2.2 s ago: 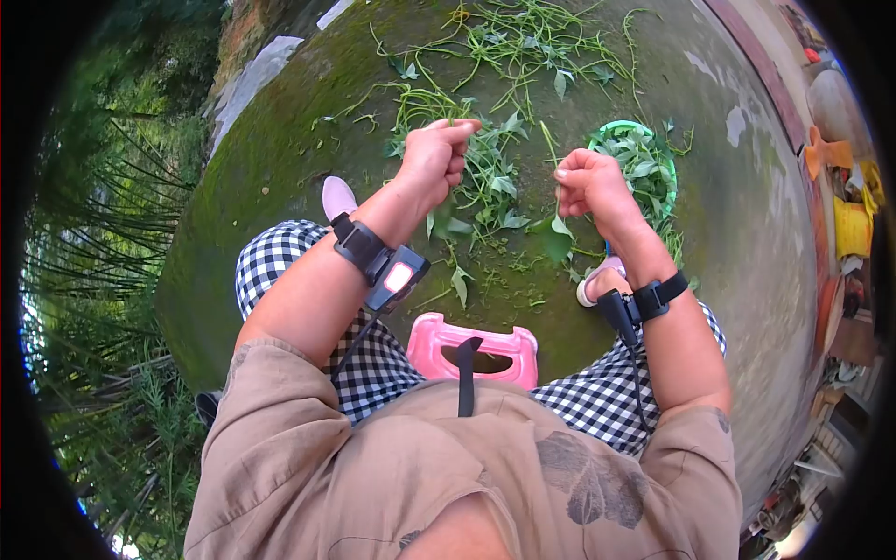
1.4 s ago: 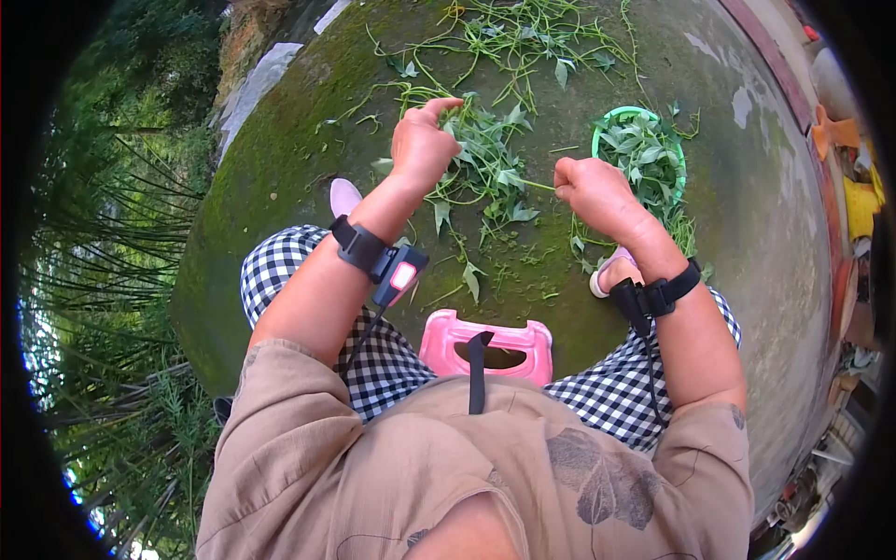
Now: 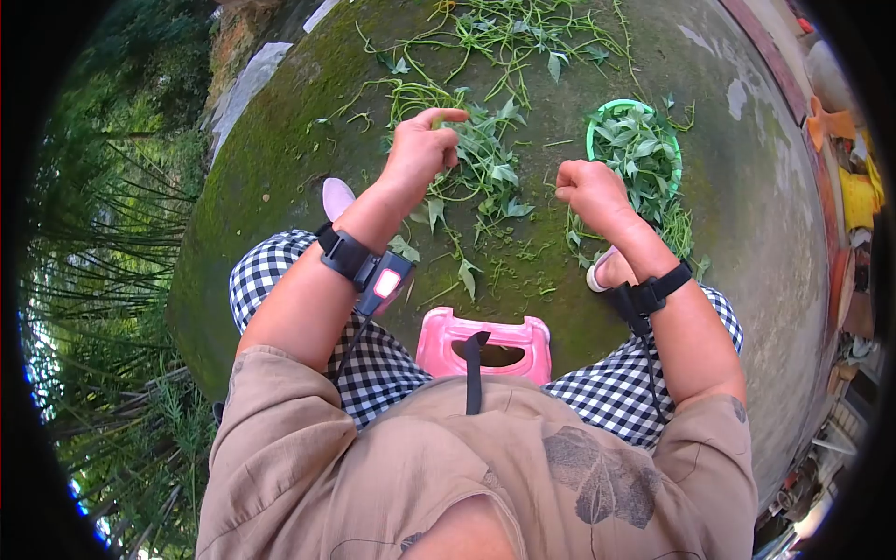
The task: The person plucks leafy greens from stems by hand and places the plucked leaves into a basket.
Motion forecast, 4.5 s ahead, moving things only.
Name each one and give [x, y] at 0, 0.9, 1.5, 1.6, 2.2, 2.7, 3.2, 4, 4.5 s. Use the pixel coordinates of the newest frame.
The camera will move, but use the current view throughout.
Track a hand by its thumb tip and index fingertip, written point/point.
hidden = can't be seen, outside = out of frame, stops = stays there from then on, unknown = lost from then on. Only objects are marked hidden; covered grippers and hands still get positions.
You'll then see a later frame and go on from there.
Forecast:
bunch of leafy green stalks: [442, 165] [502, 191] [480, 210] [483, 212] [496, 209] [512, 192] [517, 187] [519, 182] [512, 180]
green leaf with long stalk: [559, 185] [521, 192] [678, 155] hidden hidden hidden hidden hidden hidden
left hand: [464, 138]/[471, 130] [516, 190]/[509, 196] [497, 191]/[496, 198] [499, 182]/[501, 189] [506, 172]/[513, 174] [519, 213]/[514, 202] [540, 204]/[534, 200] [526, 196]/[519, 203] [524, 194]/[513, 201]
right hand: [562, 193]/[566, 189] [525, 191]/[523, 187] [682, 143]/[685, 139] [683, 148]/[692, 144] [517, 193]/[522, 206] [542, 187]/[547, 184] [531, 176]/[536, 177] [533, 203]/[541, 196] [539, 176]/[543, 180]

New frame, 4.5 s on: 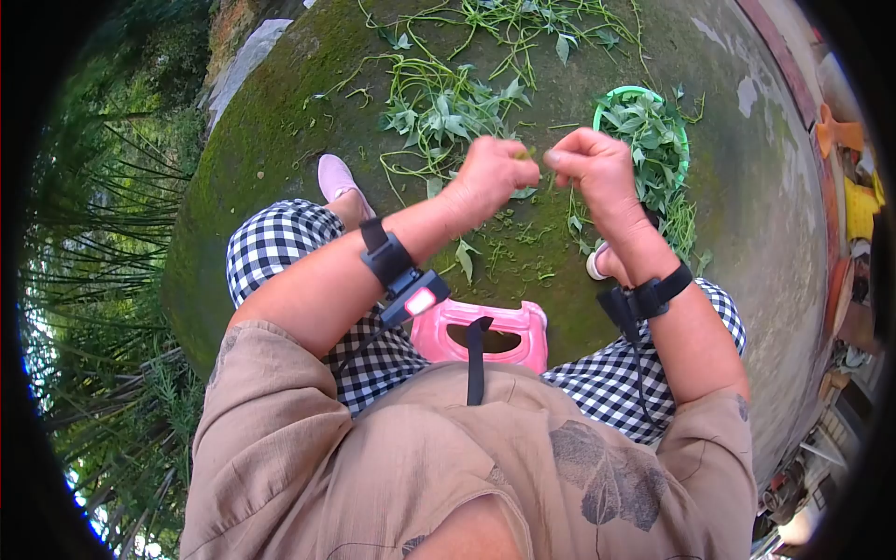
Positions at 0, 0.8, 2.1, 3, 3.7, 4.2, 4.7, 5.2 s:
bunch of leafy green stalks: [521, 160] [503, 201] [520, 179] [491, 153] [519, 187] [517, 193] [504, 191] [502, 187]
small green leaf: hidden hidden hidden hidden hidden [546, 196] [611, 162] hidden
left hand: [532, 175]/[521, 182] [512, 146]/[534, 155] [516, 185]/[512, 182] [480, 116]/[484, 116] [525, 177]/[524, 182] [529, 190]/[524, 196] [518, 176]/[522, 183] [522, 160]/[522, 166]
right hand: [549, 157]/[554, 162] [581, 167]/[578, 161] [537, 170]/[539, 170] [561, 189]/[563, 181] [546, 188]/[550, 181] [562, 176]/[563, 173] [605, 149]/[607, 140] [515, 180]/[516, 169]

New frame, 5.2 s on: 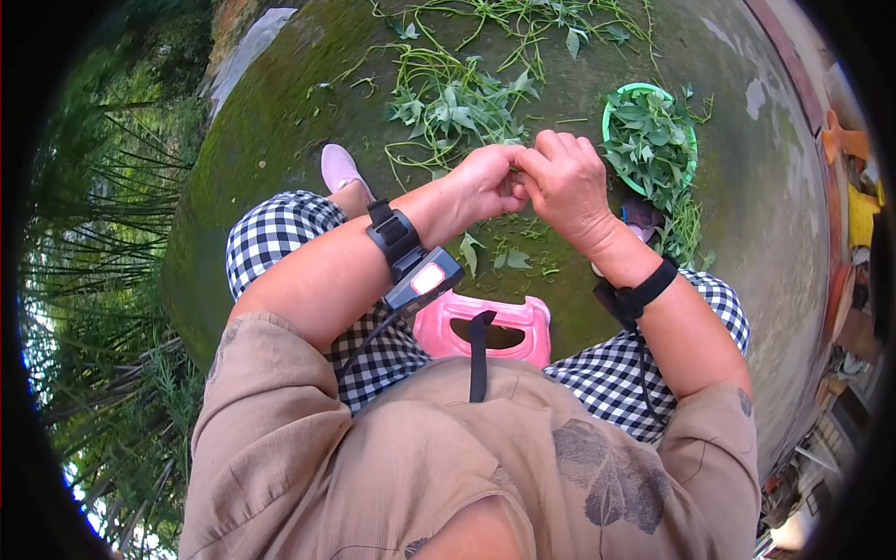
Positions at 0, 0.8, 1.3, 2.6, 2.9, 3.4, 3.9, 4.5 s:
bunch of leafy green stalks: [512, 182] [538, 165] [539, 171] [514, 183] [518, 169] [505, 185] [521, 189] [532, 183]
left hand: [533, 154]/[533, 161] [536, 155]/[536, 163] [537, 160]/[530, 167] [519, 150]/[514, 172] [502, 121]/[508, 139] [492, 128]/[500, 129] [489, 178]/[493, 167] [524, 188]/[519, 185]
right hand: [526, 176]/[528, 164] [562, 159]/[566, 154] [551, 168]/[559, 163] [688, 138]/[691, 137] [523, 186]/[513, 190] [512, 198]/[511, 210] [561, 188]/[564, 184] [547, 180]/[548, 177]

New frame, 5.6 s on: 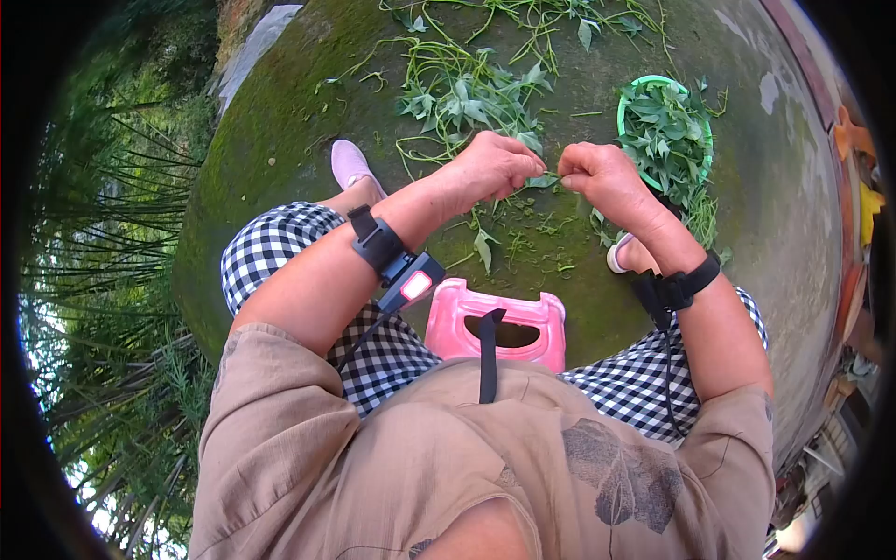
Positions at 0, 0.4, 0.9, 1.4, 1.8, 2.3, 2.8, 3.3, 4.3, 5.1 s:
bunch of leafy green stalks: [542, 178] [540, 180] [527, 184] [522, 195] [520, 193] hidden hidden hidden hidden hidden
green leaf with short stalk: hidden [546, 199] [570, 158] hidden hidden hidden hidden hidden hidden hidden
long branching leafy vine: hidden hidden hidden hidden hidden [493, 115] [493, 115] [484, 92] [564, 145] [603, 123]
left hand: [540, 169]/[541, 174] [542, 173]/[539, 177] [535, 183]/[529, 186] [520, 161]/[526, 169] [516, 165]/[524, 170] [454, 99]/[446, 87] [342, 73]/[355, 48] [366, 79]/[356, 72] [506, 99]/[520, 141] [459, 31]/[477, 37]
right hand: [570, 183]/[569, 173] [556, 185]/[554, 176] [626, 138]/[623, 137] [585, 171]/[583, 173] [534, 195]/[536, 212] [651, 126]/[655, 137] [497, 116]/[498, 105] [460, 62]/[468, 51] [559, 124]/[555, 133] [626, 117]/[615, 124]

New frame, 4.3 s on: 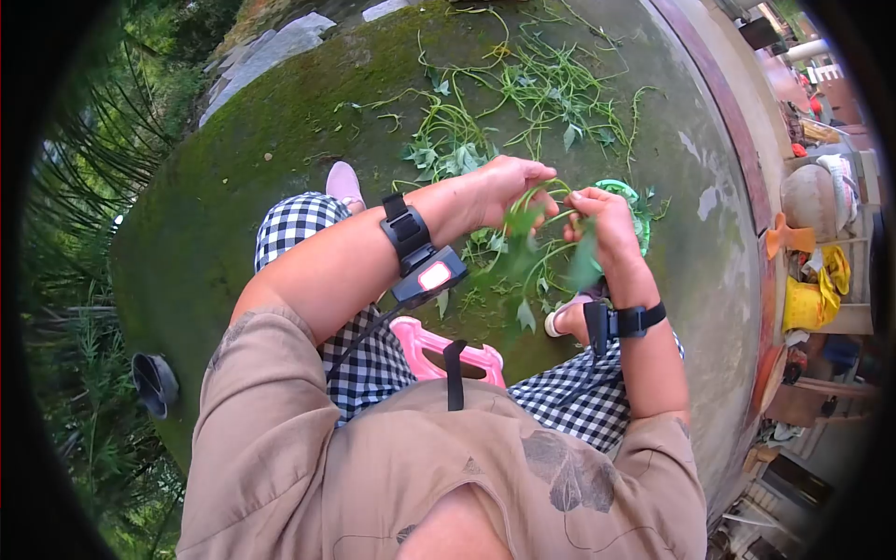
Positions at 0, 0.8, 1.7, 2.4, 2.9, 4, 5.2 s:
long branching leafy vine: [549, 217] [579, 208] [554, 210] [540, 218] [541, 213] [554, 230] [541, 225]
left hand: [550, 170]/[553, 199] [529, 114]/[535, 122] [559, 179]/[557, 175] [564, 186]/[560, 182] [565, 177]/[567, 183] [483, 48]/[488, 50] [532, 191]/[528, 195]
right hand: [573, 196]/[567, 201] [608, 203]/[600, 206] [595, 192]/[593, 200] [586, 194]/[590, 199] [591, 195]/[592, 202] [602, 218]/[604, 224] [595, 231]/[597, 230]

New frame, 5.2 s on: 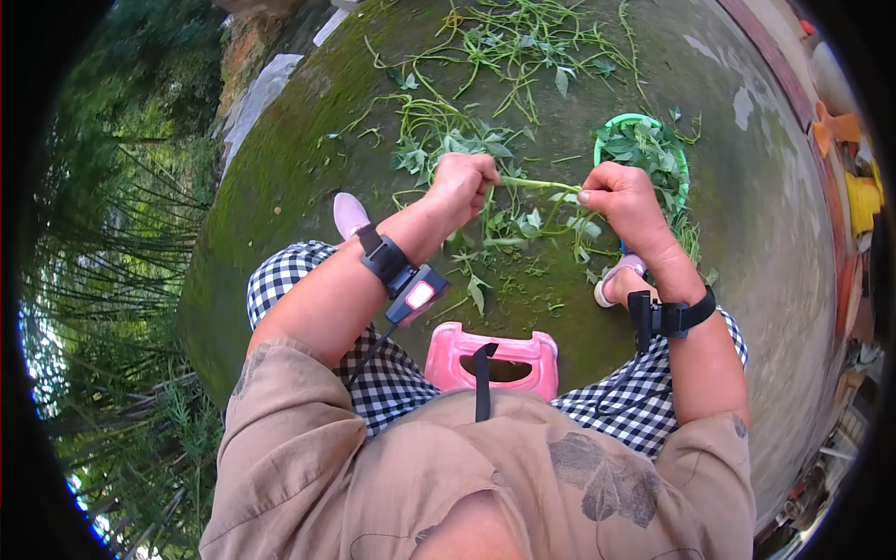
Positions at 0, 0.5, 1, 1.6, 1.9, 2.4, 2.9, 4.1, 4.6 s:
long branching leafy vine: [546, 196] [577, 301] [592, 243] [519, 219] [519, 202] [540, 183] [515, 175] [497, 188] [519, 149]
left hand: [495, 172]/[490, 180] [611, 112]/[616, 114] [541, 209]/[544, 207] [527, 175]/[530, 185] [493, 140]/[502, 145] [360, 58]/[380, 55] [503, 151]/[506, 143] [495, 146]/[505, 157] [403, 97]/[420, 95]
right hand: [585, 198]/[590, 195] [592, 295]/[585, 289] [622, 232]/[619, 231] [549, 187]/[553, 181] [549, 178]/[555, 173] [566, 156]/[573, 162] [545, 151]/[548, 154] [519, 166]/[521, 158] [570, 142]/[568, 147]

